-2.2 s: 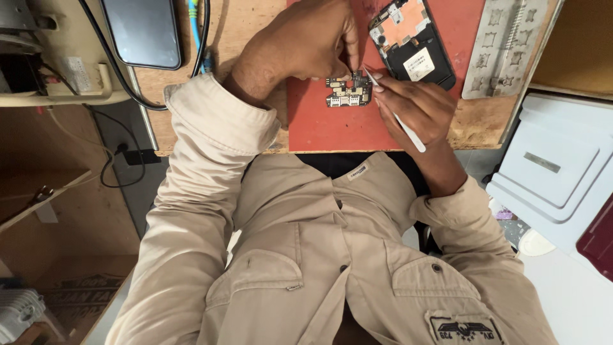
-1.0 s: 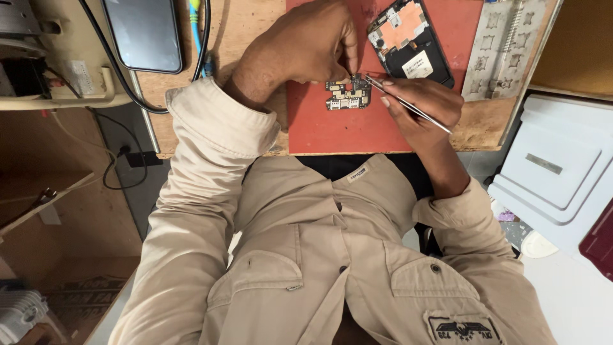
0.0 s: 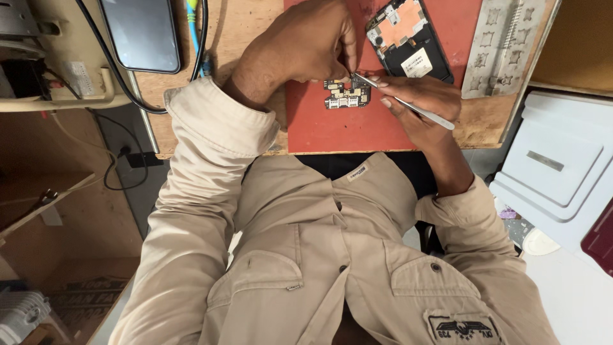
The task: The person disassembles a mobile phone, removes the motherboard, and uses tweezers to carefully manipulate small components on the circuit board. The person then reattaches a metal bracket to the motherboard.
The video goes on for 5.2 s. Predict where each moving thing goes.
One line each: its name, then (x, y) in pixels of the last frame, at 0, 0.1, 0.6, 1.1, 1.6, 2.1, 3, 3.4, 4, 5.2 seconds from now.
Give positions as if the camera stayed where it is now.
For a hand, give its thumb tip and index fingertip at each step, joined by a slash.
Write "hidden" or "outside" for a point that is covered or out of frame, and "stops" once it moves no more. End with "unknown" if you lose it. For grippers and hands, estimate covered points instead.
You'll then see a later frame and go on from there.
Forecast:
metal tweezers: (405, 102) (406, 103) (415, 101) (409, 101) (408, 101) (410, 101) (404, 103) (405, 104) (387, 136) (398, 112)
right hand: (382, 94)/(383, 83) (382, 96)/(383, 85) (391, 89)/(394, 80) (387, 90)/(391, 82) (387, 90)/(390, 84) (388, 89)/(389, 84) (384, 95)/(384, 88) (387, 96)/(389, 87) (366, 133)/(362, 123) (374, 102)/(381, 92)

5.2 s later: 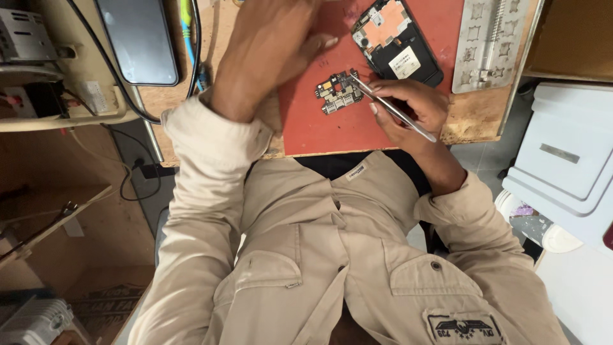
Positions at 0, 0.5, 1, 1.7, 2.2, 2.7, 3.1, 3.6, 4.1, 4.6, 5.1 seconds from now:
metal tweezers: (393, 109) (391, 105) (388, 106) (371, 115) (379, 114) stops
right hand: (369, 101)/(375, 91) (370, 95)/(377, 89) (368, 96)/(374, 91) (356, 101)/(363, 96) (364, 98)/(368, 95) stops

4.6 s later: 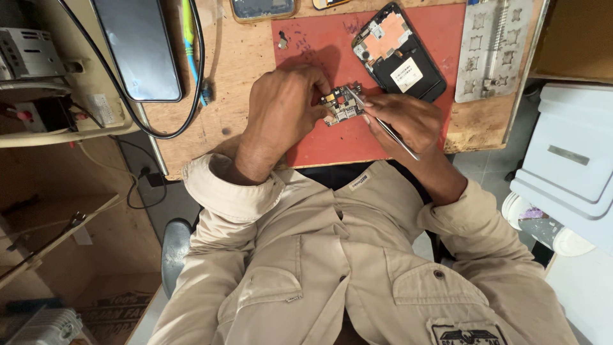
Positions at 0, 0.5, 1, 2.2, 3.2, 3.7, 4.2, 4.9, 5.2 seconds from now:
small phone motherboard: (343, 104) (344, 105) (343, 105) (338, 103) (341, 104) (341, 104) (342, 105) (330, 104) (327, 104)
left hand: (331, 114)/(323, 93) (330, 116)/(324, 94) (330, 114)/(324, 94) (314, 87)/(297, 84) (331, 105)/(322, 94) (331, 107)/(321, 93) (336, 110)/(321, 93) (318, 109)/(321, 71) (327, 115)/(322, 77)

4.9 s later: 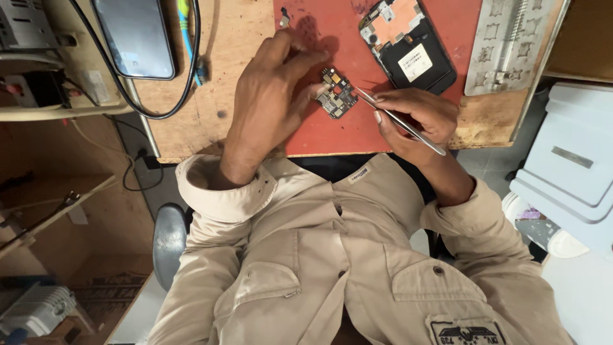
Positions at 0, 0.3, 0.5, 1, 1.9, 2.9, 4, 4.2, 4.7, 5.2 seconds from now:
left hand: (322, 98)/(327, 58) (330, 106)/(328, 64) stops

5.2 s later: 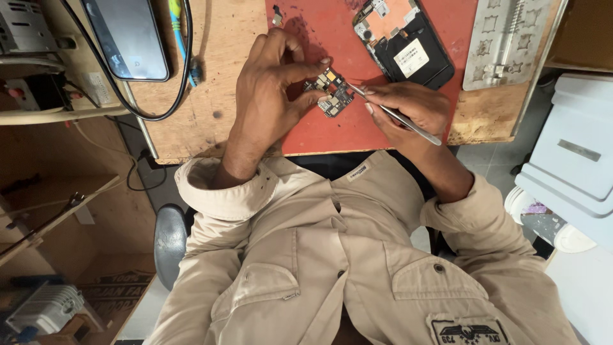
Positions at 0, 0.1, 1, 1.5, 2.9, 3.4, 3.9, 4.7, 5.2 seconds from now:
small phone motherboard: (330, 93) (330, 93) (330, 92) (340, 102) (342, 102) (345, 102) (343, 105) stops
metal tweezers: (394, 114) (393, 114) (395, 112) (413, 107) stops
left hand: (328, 102)/(325, 65) (328, 102)/(324, 66) (329, 103)/(325, 62) (338, 98)/(351, 85) (340, 94)/(348, 84) (346, 95)/(350, 80) (346, 93)/(348, 82) (345, 93)/(347, 80) (340, 93)/(346, 84)
right hand: (366, 100)/(370, 92) (366, 100)/(368, 91) (368, 99)/(371, 92) (390, 95)/(392, 84) stops

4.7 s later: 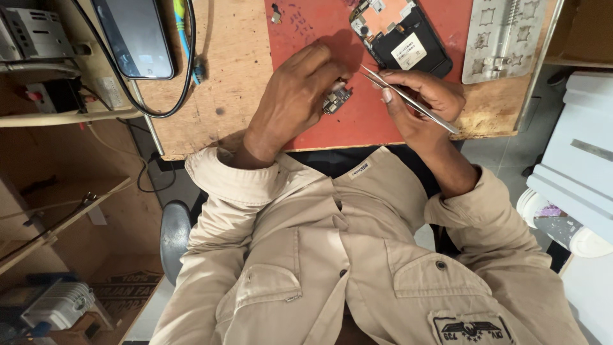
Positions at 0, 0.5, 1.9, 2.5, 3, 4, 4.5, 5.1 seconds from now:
small phone motherboard: (335, 97) (337, 98) (331, 99) (325, 88) (325, 88) (325, 91) (324, 90) (314, 105)
metal tweezers: (409, 100) (409, 100) (403, 104) (402, 110) (399, 112) (394, 112) (396, 114) (390, 112)
left hand: (343, 89)/(344, 75) (338, 88)/(343, 79) (331, 89)/(329, 80) (291, 45)/(286, 65) (338, 116)/(317, 57) (340, 114)/(324, 69) (341, 113)/(321, 70) (306, 134)/(299, 84)
right hand: (387, 89)/(388, 76) (387, 88)/(388, 76) (380, 95)/(382, 79) (376, 94)/(378, 88) (372, 99)/(374, 91) (369, 101)/(369, 95) (370, 102)/(369, 95) (361, 106)/(370, 91)

